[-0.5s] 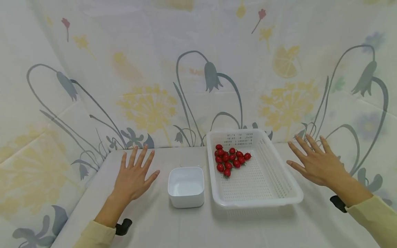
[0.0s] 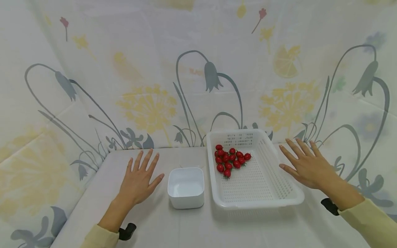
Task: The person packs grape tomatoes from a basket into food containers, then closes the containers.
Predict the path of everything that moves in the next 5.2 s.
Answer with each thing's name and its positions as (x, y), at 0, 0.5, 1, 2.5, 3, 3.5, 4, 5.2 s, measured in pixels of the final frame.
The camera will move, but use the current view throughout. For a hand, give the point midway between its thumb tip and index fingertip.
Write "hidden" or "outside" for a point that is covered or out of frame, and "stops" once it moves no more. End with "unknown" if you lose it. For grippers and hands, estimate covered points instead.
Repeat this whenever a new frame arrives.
left hand: (163, 165) (167, 167) (172, 168) (175, 176) stops
right hand: (281, 156) (270, 160) (260, 162) (238, 164) (233, 170) (228, 174) (225, 176) (221, 170)

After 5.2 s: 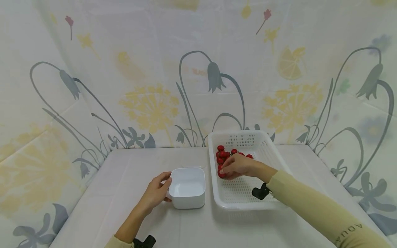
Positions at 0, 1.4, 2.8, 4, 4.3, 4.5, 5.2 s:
red grape tomato: (222, 174) (207, 169) (178, 182) hidden hidden (180, 188) (180, 188)
right hand: (222, 171) (207, 169) (180, 183) (180, 183) (180, 180) (189, 175) (237, 148)

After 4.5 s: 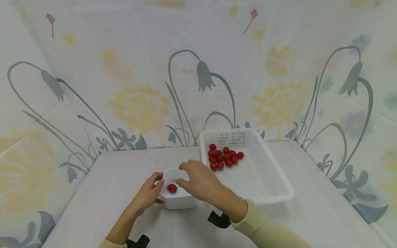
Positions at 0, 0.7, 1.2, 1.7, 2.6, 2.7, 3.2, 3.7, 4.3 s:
right hand: (180, 175) (228, 146) (238, 146) (241, 150) (242, 155) (242, 155) (240, 151) stops

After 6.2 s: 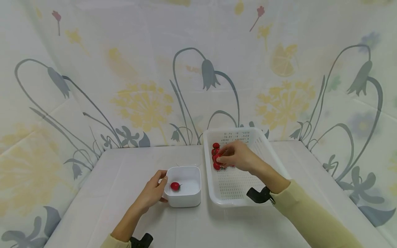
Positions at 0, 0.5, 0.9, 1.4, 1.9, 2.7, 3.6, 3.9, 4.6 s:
red grape tomato: (218, 158) (201, 165) (190, 173) (178, 182) (179, 184) (172, 191) stops
right hand: (219, 158) (202, 163) (190, 171) (179, 182) (176, 188) (173, 192) (177, 187) (175, 186) (188, 173)

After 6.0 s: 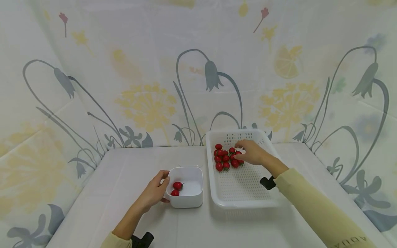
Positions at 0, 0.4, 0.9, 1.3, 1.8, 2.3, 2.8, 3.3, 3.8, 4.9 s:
red grape tomato: (240, 162) (240, 162) (240, 162) (240, 162) (241, 162) (241, 159) (239, 156) (234, 153) (230, 151) (198, 165)
right hand: (236, 152) (242, 152) (244, 156) (242, 159) (242, 160) (242, 158) (239, 155) (235, 153) (232, 150) (201, 166)

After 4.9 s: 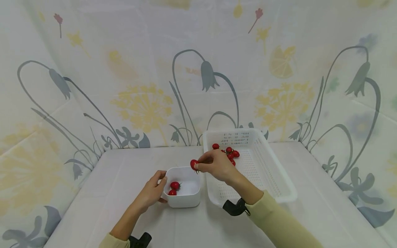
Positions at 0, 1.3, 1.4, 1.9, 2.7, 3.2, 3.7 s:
red grape tomato: (194, 165) (176, 186) (175, 186) (174, 187) (173, 191) stops
right hand: (197, 165) (175, 191) (175, 192) (177, 193) (178, 184) (201, 158) (215, 148)

